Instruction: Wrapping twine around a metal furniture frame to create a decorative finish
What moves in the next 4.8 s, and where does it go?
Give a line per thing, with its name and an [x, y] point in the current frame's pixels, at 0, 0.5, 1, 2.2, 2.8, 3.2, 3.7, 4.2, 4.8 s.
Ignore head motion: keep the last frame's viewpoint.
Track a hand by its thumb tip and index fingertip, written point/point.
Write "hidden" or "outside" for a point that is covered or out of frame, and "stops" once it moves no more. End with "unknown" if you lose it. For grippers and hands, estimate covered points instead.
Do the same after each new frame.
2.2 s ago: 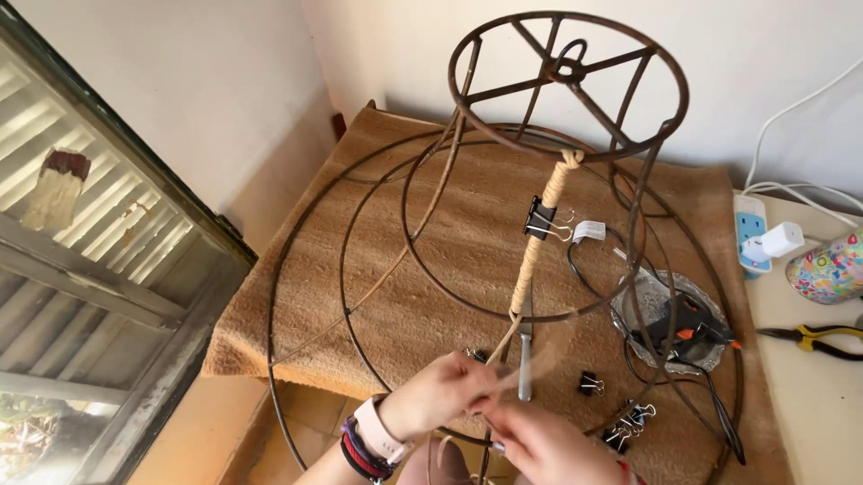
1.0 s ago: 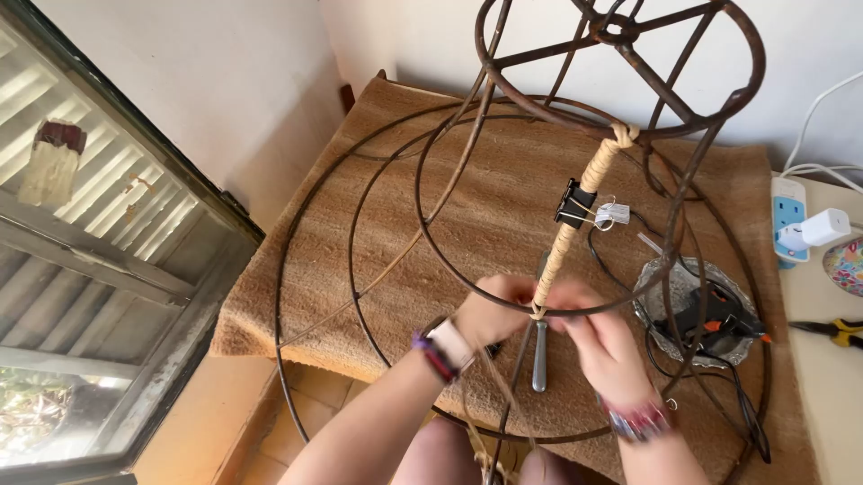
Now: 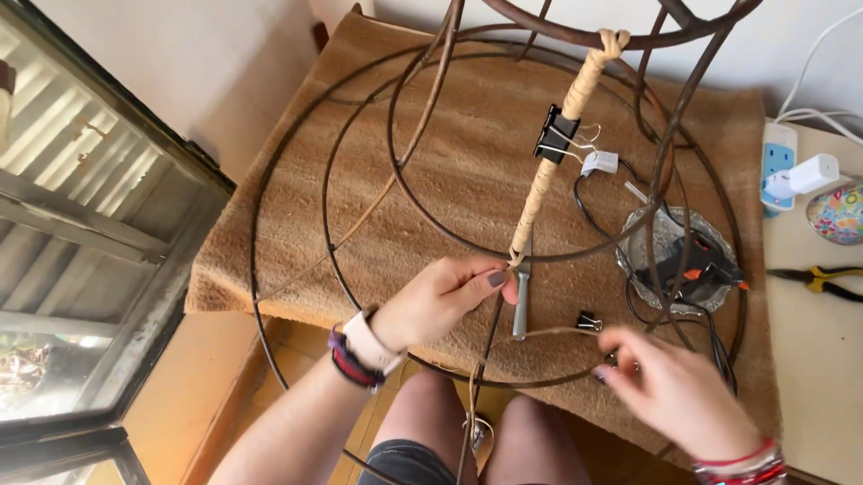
beige twine: [519, 335] [478, 312] [501, 304] [450, 290] [444, 282] [459, 279] [507, 306] [508, 358] [471, 305]
left hand: [502, 276]/[512, 305] [479, 345]/[477, 326] [470, 318]/[469, 324] [430, 308]/[428, 320] [441, 291]/[441, 280] [438, 273]/[446, 273] [510, 257]/[508, 255] [514, 296]/[532, 291] [471, 239]/[476, 251]
right hand: [604, 372]/[602, 345] [531, 298]/[543, 331] [564, 316]/[569, 365] [583, 286]/[580, 276] [493, 293]/[481, 267] [524, 278]/[514, 268] [553, 283]/[537, 267] [624, 407]/[617, 416] [546, 275]/[533, 240]

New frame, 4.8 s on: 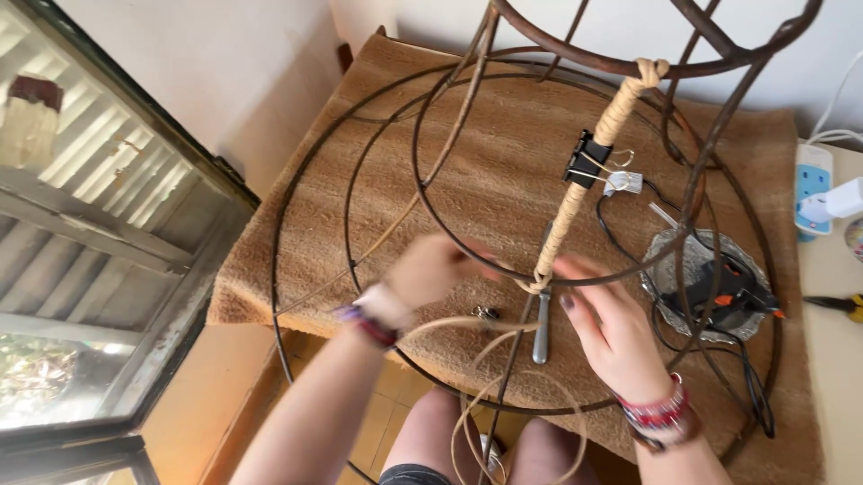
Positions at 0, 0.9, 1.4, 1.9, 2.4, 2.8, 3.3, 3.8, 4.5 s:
beige twine: [492, 327] [533, 358] [511, 354] [529, 372] [525, 387] [523, 386] [516, 373] [524, 389] [515, 359]
left hand: [493, 260]/[498, 272] [528, 305]/[537, 318] [553, 270]/[560, 272] [524, 303]/[554, 324] [525, 303]/[527, 322] [518, 302]/[522, 318] [549, 288]/[546, 282] [537, 331]/[553, 334] [500, 297]/[511, 294]
right hand: [571, 299]/[557, 263] [728, 446]/[738, 433] [552, 286]/[529, 272] [537, 479]/[551, 473] unknown

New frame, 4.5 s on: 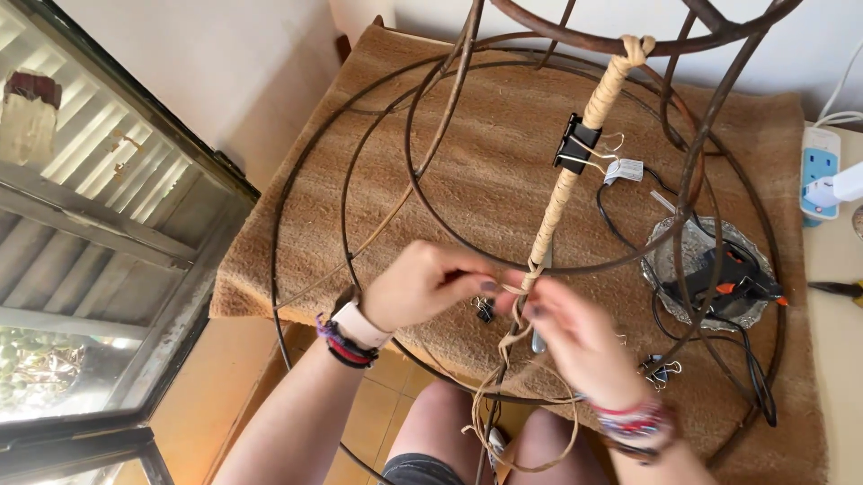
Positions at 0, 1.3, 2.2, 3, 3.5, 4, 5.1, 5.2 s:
beige twine: [510, 348] [508, 364] [502, 388] [499, 367] [500, 398] [497, 351] [504, 365] [505, 363]
left hand: [493, 286]/[505, 282] [521, 309]/[518, 322] [510, 287]/[549, 314] [543, 263]/[548, 258] [513, 297]/[549, 328] [504, 293]/[511, 298] [517, 308]/[511, 323] [515, 301]/[514, 315]
right hand: [539, 317]/[525, 289] [623, 470]/[599, 459] [504, 479]/[511, 469] [533, 287]/[521, 277] [522, 451]/[497, 406] [567, 342]/[550, 319] [604, 375]/[595, 347] [593, 349]/[579, 333]

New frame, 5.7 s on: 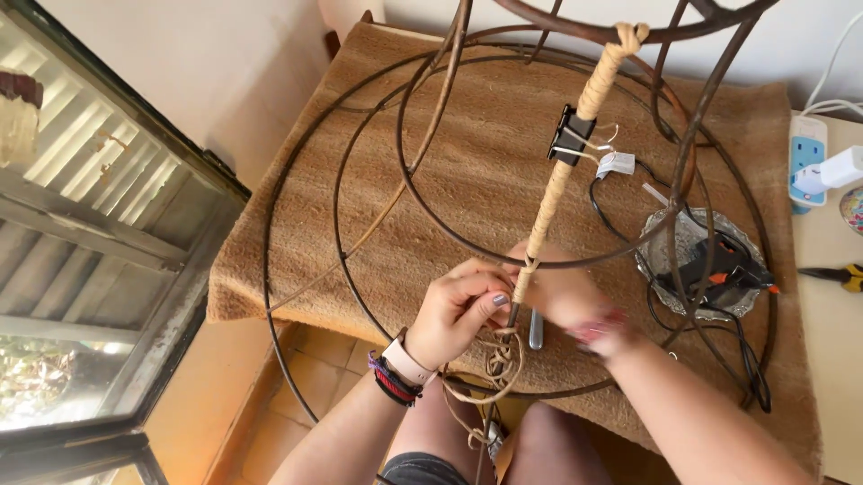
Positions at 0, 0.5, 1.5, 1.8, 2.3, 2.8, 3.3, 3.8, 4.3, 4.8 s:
beige twine: [499, 357] [493, 363] [492, 350] [488, 365] [485, 365] [490, 368] [498, 374] [471, 368] stops
small black binder clip: [508, 305] [536, 297] [517, 298] stops
left hand: [503, 291]/[507, 308] [495, 295]/[497, 309] [426, 326]/[439, 323] [454, 325]/[468, 321] [519, 437]/[511, 420] [515, 417]/[563, 397] [508, 466]/[511, 470] [474, 468]/[476, 468] outside [495, 480]/[507, 445]
right hand: [518, 276]/[512, 265] [553, 315]/[564, 303] [544, 349]/[519, 337] [543, 362]/[525, 328] [526, 392]/[514, 396] outside outside [559, 480]/outside outside/[513, 481] [517, 484]/[501, 456]

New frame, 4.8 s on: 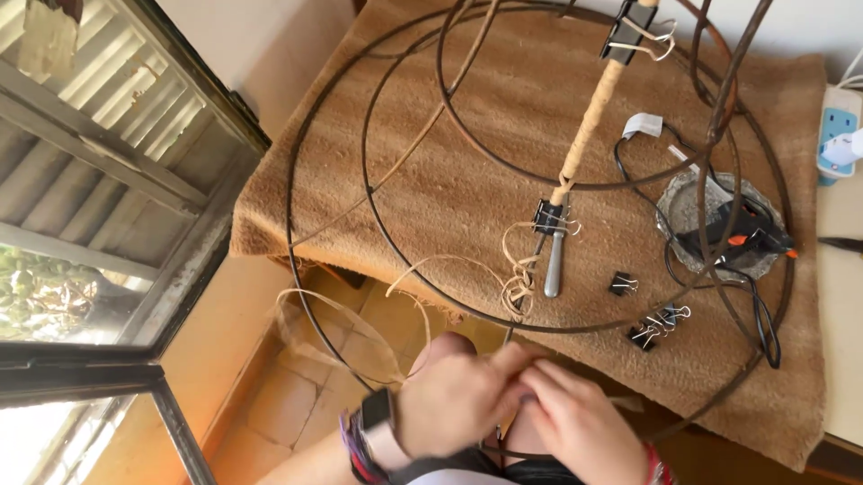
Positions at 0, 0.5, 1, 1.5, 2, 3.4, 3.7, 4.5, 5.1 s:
beige twine: [492, 290] [519, 284] [519, 299] [524, 300] [518, 304] [496, 307] [503, 294] [511, 292] [493, 302]
left hand: [519, 381]/[530, 356] [509, 245]/[511, 239] [553, 373]/[562, 379] [534, 358]/[564, 364] [531, 377]/[564, 377] [460, 344]/[407, 360] [489, 332]/[486, 336] [546, 364]/[570, 362] [476, 434]/[464, 424]
right hand: [533, 402]/[519, 377] [544, 267]/[521, 242] [511, 413]/[500, 406] [506, 432]/[506, 436] [498, 452]/[496, 444] [576, 349]/[568, 335] [577, 290]/[558, 287] [510, 421]/[485, 384] [571, 369]/[543, 362]

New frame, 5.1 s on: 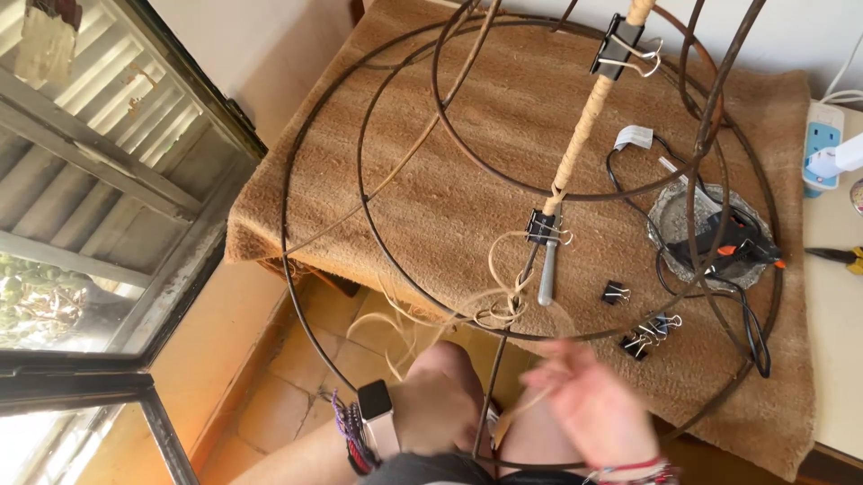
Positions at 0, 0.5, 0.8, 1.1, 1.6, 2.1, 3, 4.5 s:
beige twine: [485, 310] [482, 312] [490, 312] [484, 307] [493, 307] [511, 286] [484, 305] [512, 308]
left hand: [468, 442]/[456, 432] [463, 396]/[471, 382] [464, 422]/[481, 426] [480, 404]/[486, 411] [464, 367]/[440, 368] [467, 268]/[463, 271] [469, 436]/[481, 445] [529, 392]/[564, 362]
right hand: [563, 377]/[535, 370] [541, 407]/[535, 426] [560, 384]/[532, 349] [545, 383]/[529, 360] [519, 418]/[501, 384] [550, 280]/[527, 271] [570, 375]/[553, 347] [493, 441]/[495, 453]

